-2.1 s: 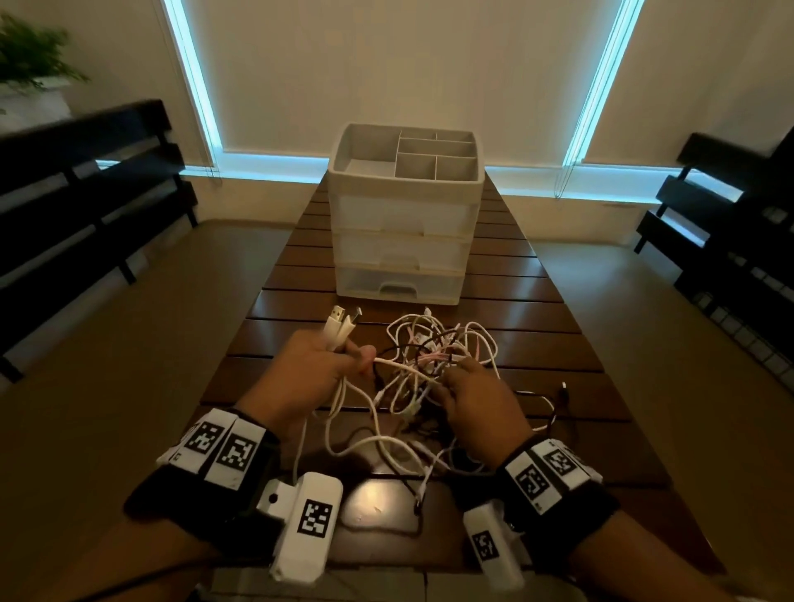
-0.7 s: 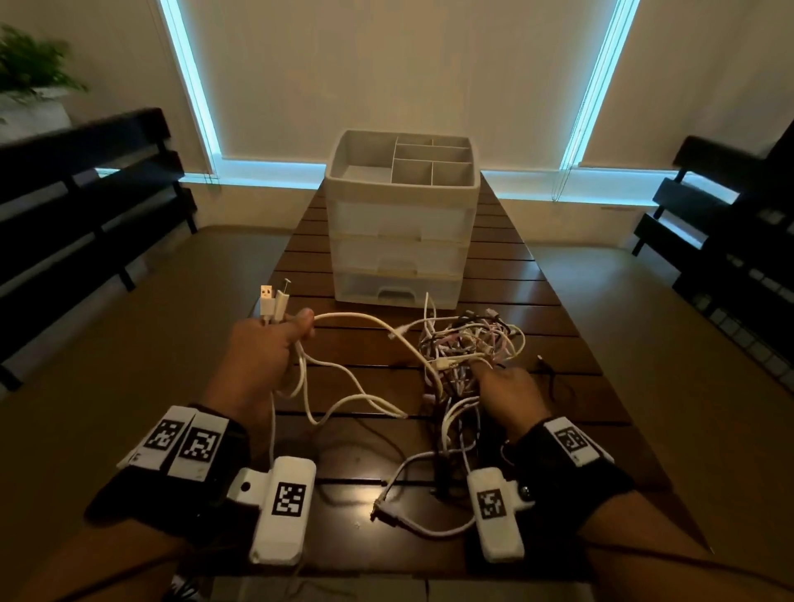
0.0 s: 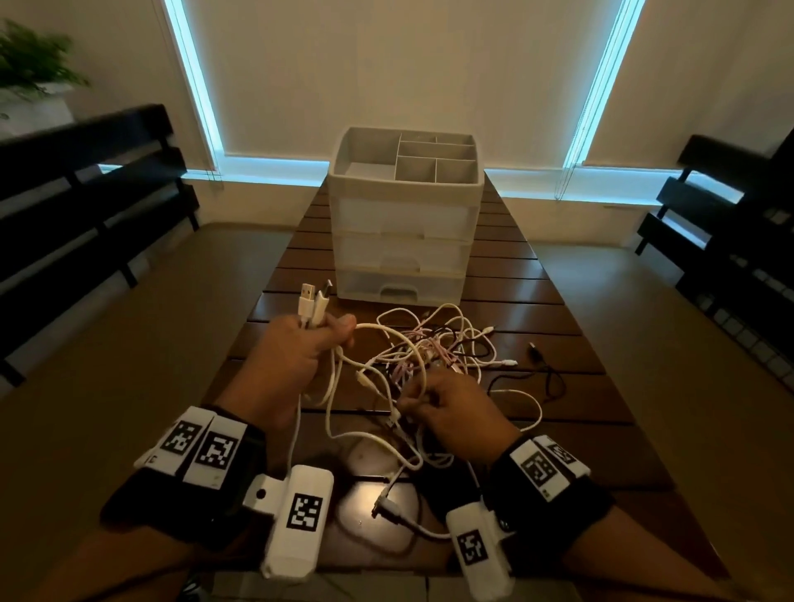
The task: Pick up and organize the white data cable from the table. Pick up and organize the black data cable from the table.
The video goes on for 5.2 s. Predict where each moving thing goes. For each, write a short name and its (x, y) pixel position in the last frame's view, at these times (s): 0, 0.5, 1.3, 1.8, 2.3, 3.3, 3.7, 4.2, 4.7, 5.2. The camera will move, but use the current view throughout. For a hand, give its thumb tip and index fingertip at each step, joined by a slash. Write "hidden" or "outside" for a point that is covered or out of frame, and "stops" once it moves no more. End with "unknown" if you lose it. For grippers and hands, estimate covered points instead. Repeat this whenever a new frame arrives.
bunch of white USB cables: (314, 312) (306, 341) (345, 518) (349, 396) (347, 389) (362, 348) (366, 360) (334, 334) (326, 329) (309, 330)
tangle of white, black and pink cables: (434, 354) (430, 385) (430, 385) (430, 370) (431, 358) (428, 348) (430, 347) (431, 352) stops
left hand: (348, 317)/(349, 348) (340, 368)/(325, 400) (341, 564)/(353, 590) (367, 405)/(381, 444) (367, 394)/(378, 435) (404, 353)/(413, 356) (405, 360)/(420, 373) (351, 333)/(369, 350) (346, 319)/(363, 350) (327, 313)/(343, 346)
right hand: (401, 400)/(397, 396) (441, 382)/(449, 385) (440, 543)/(449, 555) (440, 394)/(440, 404) (403, 409)/(402, 400) (425, 354)/(409, 364) (406, 363)/(396, 383) (426, 389)/(429, 391) (367, 399)/(368, 400) (377, 406)/(377, 417)

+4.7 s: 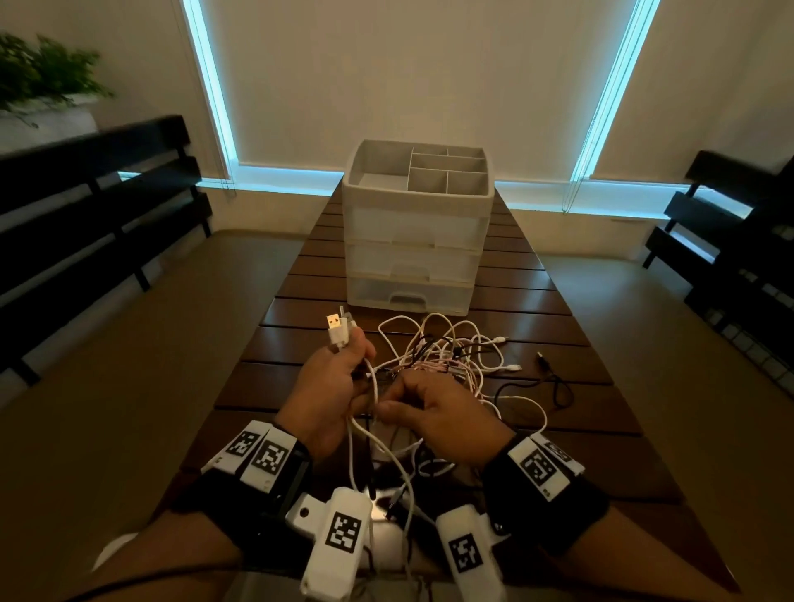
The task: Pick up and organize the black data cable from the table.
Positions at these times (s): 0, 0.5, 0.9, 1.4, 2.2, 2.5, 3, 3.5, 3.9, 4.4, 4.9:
bunch of white USB cables: (340, 333) (323, 333) (315, 316) (392, 370) (366, 349) (372, 353) (325, 305) (358, 361) (381, 471) (398, 487) (391, 386)
tangle of white, black and pink cables: (443, 356) (443, 356) (443, 356) (443, 356) (443, 356) (443, 356) (440, 375) (457, 421) stops
left hand: (360, 324)/(375, 354) (341, 318)/(356, 350) (346, 304)/(355, 348) (412, 366)/(418, 391) (379, 357)/(380, 366) (378, 369)/(382, 373) (351, 314)/(348, 336) (379, 401)/(367, 419) (393, 533)/(373, 550) (411, 513)/(404, 550) (409, 393)/(410, 426)
right hand: (379, 403)/(380, 404) (388, 410)/(387, 421) (407, 407)/(413, 404) (407, 380)/(408, 405) (423, 400)/(431, 418) (438, 388)/(437, 400) (454, 390)/(455, 392) (431, 442)/(429, 449) (460, 547)/(456, 513) (462, 435)/(460, 438) (588, 437)/(590, 429)

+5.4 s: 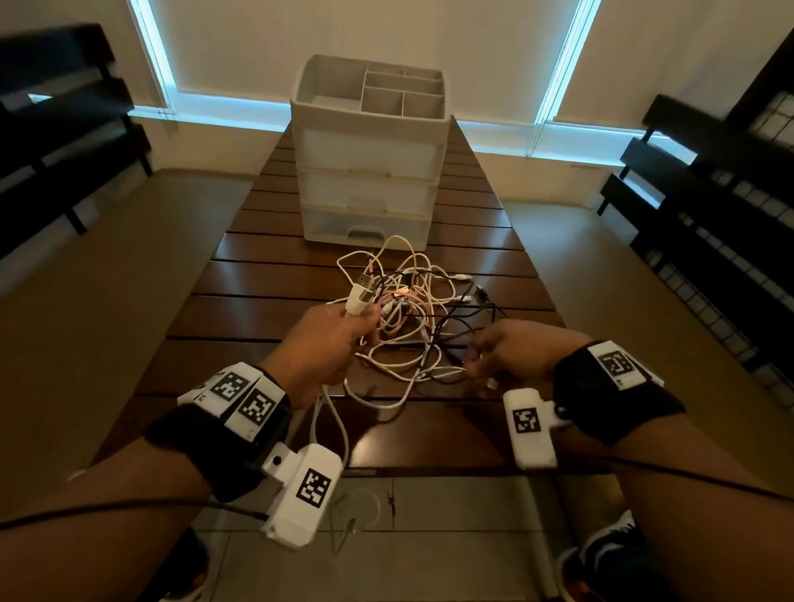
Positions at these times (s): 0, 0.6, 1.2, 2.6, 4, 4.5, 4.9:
bunch of white USB cables: (360, 298) (372, 314) (304, 287) (305, 262) (289, 265) (356, 306) (310, 266)
tangle of white, black and pink cables: (416, 308) (416, 308) (416, 308) (379, 301) (391, 299) (396, 296) (386, 309)
left hand: (378, 306)/(379, 337) (392, 338)/(401, 342) (329, 278)/(330, 306) (333, 277)/(327, 286) (306, 280)/(303, 292) (368, 315)/(364, 330) (316, 277)/(316, 286)
right hand: (473, 369)/(471, 377) (404, 318)/(394, 327) (366, 361)/(374, 364) (407, 322)/(408, 320) (392, 323)/(390, 318) (383, 326)/(382, 327) (416, 323)/(395, 317)

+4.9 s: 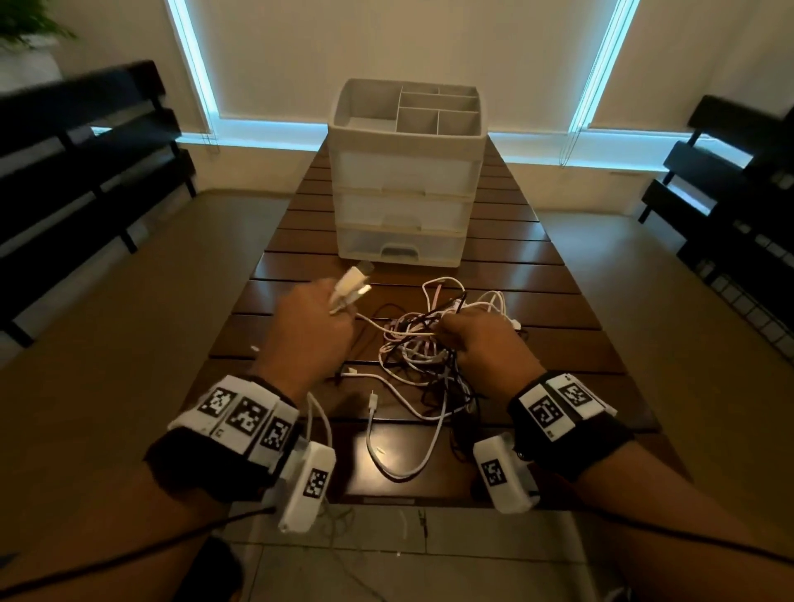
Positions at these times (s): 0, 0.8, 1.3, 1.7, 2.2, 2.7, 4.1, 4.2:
bunch of white USB cables: (349, 289) (366, 302) (354, 286) (352, 297) (349, 303) (353, 301) (391, 318) (376, 312)
tangle of white, black and pink cables: (429, 338) (422, 341) (433, 341) (423, 332) (415, 334) (423, 332) (467, 316) (482, 315)
left hand: (354, 300)/(355, 309) (379, 312)/(379, 323) (370, 295)/(371, 305) (363, 305)/(358, 317) (363, 316)/(360, 326) (368, 318)/(368, 327) (395, 337)/(395, 344) (382, 332)/(383, 336)
right hand: (455, 345)/(433, 338) (451, 339)/(450, 294) (492, 330)/(495, 321) (429, 336)/(427, 289) (432, 334)/(434, 306) (434, 360)/(433, 357) (439, 334)/(423, 324) (445, 331)/(435, 310)

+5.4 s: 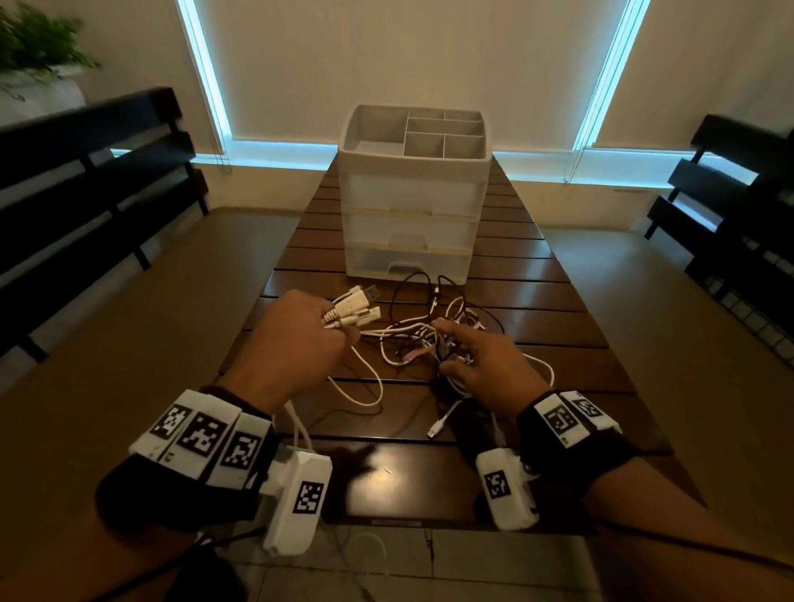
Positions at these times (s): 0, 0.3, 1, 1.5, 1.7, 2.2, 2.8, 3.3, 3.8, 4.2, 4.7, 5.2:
bunch of white USB cables: (350, 309) (337, 305) (405, 353) (328, 289) (339, 315) (416, 376) (371, 333) (401, 357) (377, 348) (398, 365) (354, 333) (428, 519)
tangle of white, black and pink cables: (434, 338) (437, 334) (451, 338) (434, 338) (437, 338) (437, 337) (434, 341) (436, 343) (444, 353) (444, 350) (446, 351) (446, 378)
left hand: (355, 323)/(355, 336) (341, 321)/(337, 334) (421, 368)/(413, 373) (330, 321)/(327, 334) (332, 339)/(331, 334) (425, 397)/(413, 402) (383, 354)/(376, 382) (397, 385)/(396, 403) (380, 373)/(374, 394) (398, 393)/(393, 412) (364, 366)/(348, 387) (425, 553)/(405, 588)
right hand: (441, 362)/(430, 316) (425, 369)/(418, 356) (419, 370)/(401, 373) (436, 358)/(428, 360) (446, 375)/(422, 375) (426, 379)/(400, 376) (427, 371)/(411, 340) (438, 369)/(429, 325) (452, 346)/(448, 333) (455, 341)/(454, 340) (459, 335)/(460, 329) (452, 362)/(453, 359)

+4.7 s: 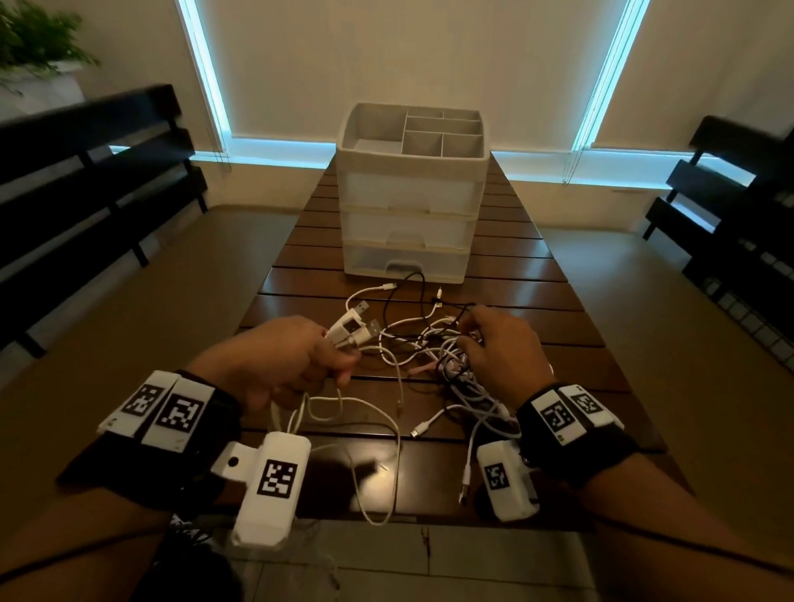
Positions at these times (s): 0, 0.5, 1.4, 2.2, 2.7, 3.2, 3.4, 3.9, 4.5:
bunch of white USB cables: (350, 330) (422, 515) (389, 396) (374, 357) (393, 349) (396, 347) (404, 353) (376, 336) (290, 314)
tangle of white, black and pink cables: (442, 349) (441, 375) (446, 365) (444, 344) stops
left hand: (360, 363)/(344, 384) (419, 549)/(398, 583) (399, 416)/(402, 449) (398, 362)/(399, 395) (430, 359)/(432, 365) (422, 361)/(422, 380) (430, 370)/(428, 390) (403, 333)/(404, 368) (311, 292)/(324, 335)
right hand: (455, 333)/(456, 327) (448, 360)/(449, 357) (452, 392)/(445, 391) (452, 402)/(437, 402) (426, 376)/(421, 384) (422, 340)/(415, 323) (417, 352)/(413, 342) (414, 363)/(411, 355) (430, 401)/(412, 388)

